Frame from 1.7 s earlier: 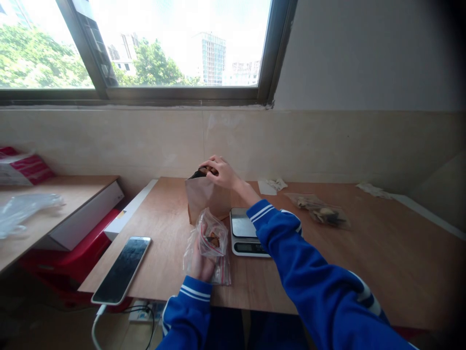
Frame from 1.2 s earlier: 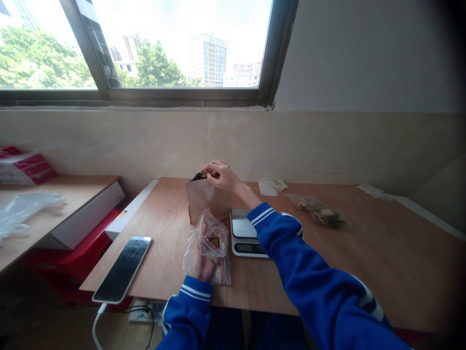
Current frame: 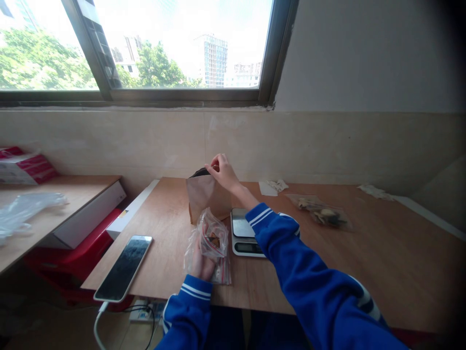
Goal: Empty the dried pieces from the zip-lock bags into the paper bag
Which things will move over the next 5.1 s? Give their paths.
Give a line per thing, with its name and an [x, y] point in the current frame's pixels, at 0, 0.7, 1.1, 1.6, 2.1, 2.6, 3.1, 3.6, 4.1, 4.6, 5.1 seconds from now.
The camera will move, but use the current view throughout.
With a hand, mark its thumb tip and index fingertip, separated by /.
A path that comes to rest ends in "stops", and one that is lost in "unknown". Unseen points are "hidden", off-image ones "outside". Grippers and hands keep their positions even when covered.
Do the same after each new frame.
clear zip-lock bag with red seal: [210, 238] [207, 242] [206, 239] [209, 239] [209, 237] [211, 239] [211, 241] [211, 242] [224, 251] [244, 244] [224, 244]
handful of dried pieces: [213, 239] [210, 245] [214, 244] [218, 244] [218, 248] [222, 185] [214, 162] hidden hidden hidden hidden
left hand: [207, 230]/[214, 226] [204, 233]/[210, 228] [203, 232]/[213, 225] [204, 232]/[216, 224] [203, 231]/[216, 225] [203, 232]/[208, 224] [202, 233]/[209, 228] [202, 235]/[210, 231] [209, 232]/[213, 228] [218, 230]/[220, 230] [198, 227]/[197, 225]
right hand: [206, 165]/[211, 166] [212, 225]/[205, 233] [211, 256]/[205, 245] [215, 253]/[209, 248] [216, 262]/[215, 254] [223, 190]/[223, 182] [213, 164]/[213, 158] [212, 173]/[209, 175] [227, 219]/[224, 217] [249, 251]/[244, 233] [243, 267]/[240, 251]

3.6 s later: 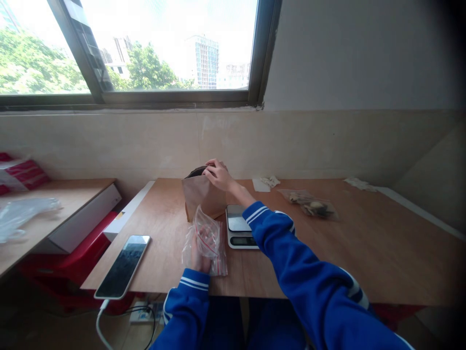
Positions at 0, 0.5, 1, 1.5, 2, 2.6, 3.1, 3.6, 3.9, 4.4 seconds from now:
clear zip-lock bag with red seal: [206, 234] [219, 240] [241, 229] [227, 232] [225, 242] stops
clear zip-lock bag with red seal: [317, 209] [317, 209] [317, 209] [317, 209] [317, 209] [305, 209] [276, 249] [254, 250] [239, 244] [238, 241]
left hand: [199, 231]/[207, 227] [205, 228]/[210, 224] [214, 225]/[215, 225] [194, 224]/[194, 222] [198, 228]/[191, 217] [210, 249]/[214, 237] [254, 248]/[255, 238] [246, 243]/[243, 254] [239, 239]/[238, 252] [239, 239]/[240, 248]
right hand: [206, 171]/[204, 174] [221, 214]/[219, 212] [242, 241]/[238, 226] [238, 257]/[235, 244] [292, 213]/[296, 207] [312, 216]/[312, 215] [296, 223]/[288, 222] [273, 227]/[274, 225] [249, 246]/[256, 253] [242, 252]/[242, 262]

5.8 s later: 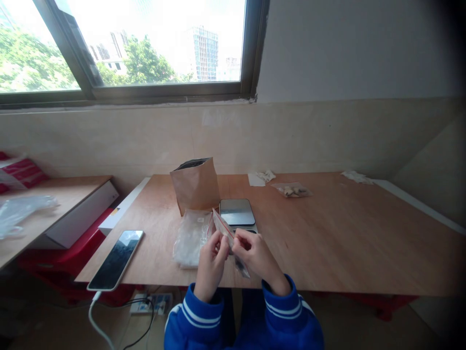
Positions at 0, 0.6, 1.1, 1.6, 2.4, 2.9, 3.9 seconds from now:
clear zip-lock bag with red seal: [229, 241] [230, 237] [232, 235] [213, 252] [197, 229] stops
handful of dried pieces: hidden hidden hidden hidden [202, 223] [204, 225] [195, 143]
left hand: [228, 237]/[226, 251] [212, 234]/[211, 249] [180, 231]/[196, 257] [210, 232]/[218, 225] [198, 219]/[197, 211] [193, 219]/[204, 217] [191, 218]/[203, 215]
right hand: [234, 242]/[241, 251] [250, 228]/[257, 238] [245, 213]/[241, 217] [222, 207]/[215, 205] [195, 232]/[193, 214] [196, 232]/[195, 224] [193, 144]/[198, 137]

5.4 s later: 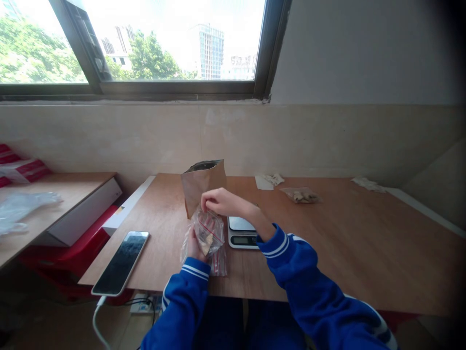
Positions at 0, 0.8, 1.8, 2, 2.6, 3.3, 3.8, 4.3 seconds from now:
clear zip-lock bag with red seal: [208, 233] [206, 234] [205, 236] [205, 235] [207, 233] [208, 233] [208, 233] [220, 240]
handful of dried pieces: [207, 242] [208, 244] [211, 237] [211, 236] [210, 230] [208, 151] hidden hidden
left hand: [197, 223]/[204, 216] [199, 225]/[207, 217] [197, 225]/[207, 219] [197, 226]/[206, 217] [197, 225]/[203, 217] [197, 224]/[204, 217] [198, 223]/[205, 217] [208, 224]/[212, 217]
right hand: [209, 204]/[205, 212] [210, 241]/[205, 237] [211, 248]/[210, 248] [214, 245]/[208, 246] [215, 230]/[207, 235] [210, 151]/[208, 149] [214, 164]/[209, 158] [231, 224]/[232, 215]

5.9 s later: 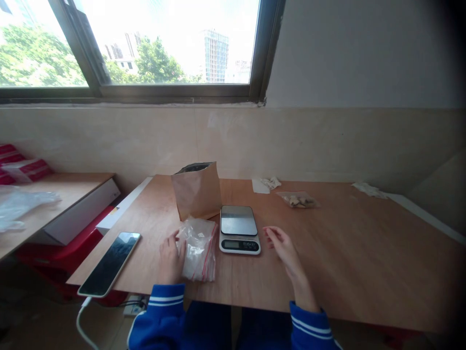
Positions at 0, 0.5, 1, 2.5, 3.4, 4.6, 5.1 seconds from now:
clear zip-lock bag with red seal: [198, 247] [188, 248] stops
clear zip-lock bag with red seal: [299, 200] [295, 207] [290, 214] [221, 238] [222, 245] [246, 249] [219, 242]
handful of pale dried pieces: hidden hidden hidden hidden hidden [242, 246] [215, 247]
left hand: [185, 240]/[181, 232] [212, 251]/[210, 236] [199, 238]/[206, 234] [224, 245]/[230, 248] [226, 253]/[227, 265] [216, 240]/[235, 256] [204, 235]/[218, 234]

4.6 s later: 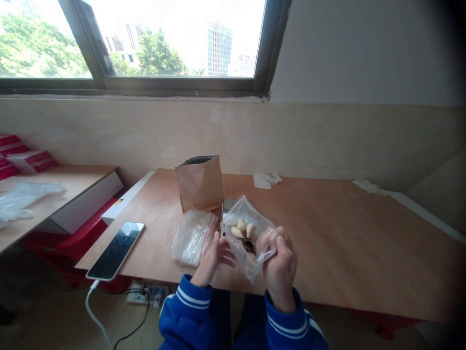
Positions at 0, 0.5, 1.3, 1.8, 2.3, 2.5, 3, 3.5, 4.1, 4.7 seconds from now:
clear zip-lock bag with red seal: [248, 236] [222, 230] [212, 231] [207, 228] stops
handful of pale dried pieces: [244, 233] [218, 236] [212, 228] [213, 225] [214, 217] [217, 216] [219, 218] [225, 171] [210, 153] [211, 155]
left hand: [219, 229]/[237, 244] [207, 225]/[221, 224] [207, 228]/[211, 222] [197, 223]/[208, 219] [195, 224]/[205, 219] [195, 224]/[206, 219] [195, 224]/[205, 219] [194, 225]/[204, 220] stops
right hand: [275, 235]/[271, 252] [243, 232]/[241, 229] [208, 231]/[206, 215] [211, 229]/[206, 216] [213, 224]/[211, 209] [216, 220]/[217, 207] [217, 222]/[217, 213] [222, 171]/[225, 165] [211, 157]/[209, 151] [208, 160]/[209, 156]

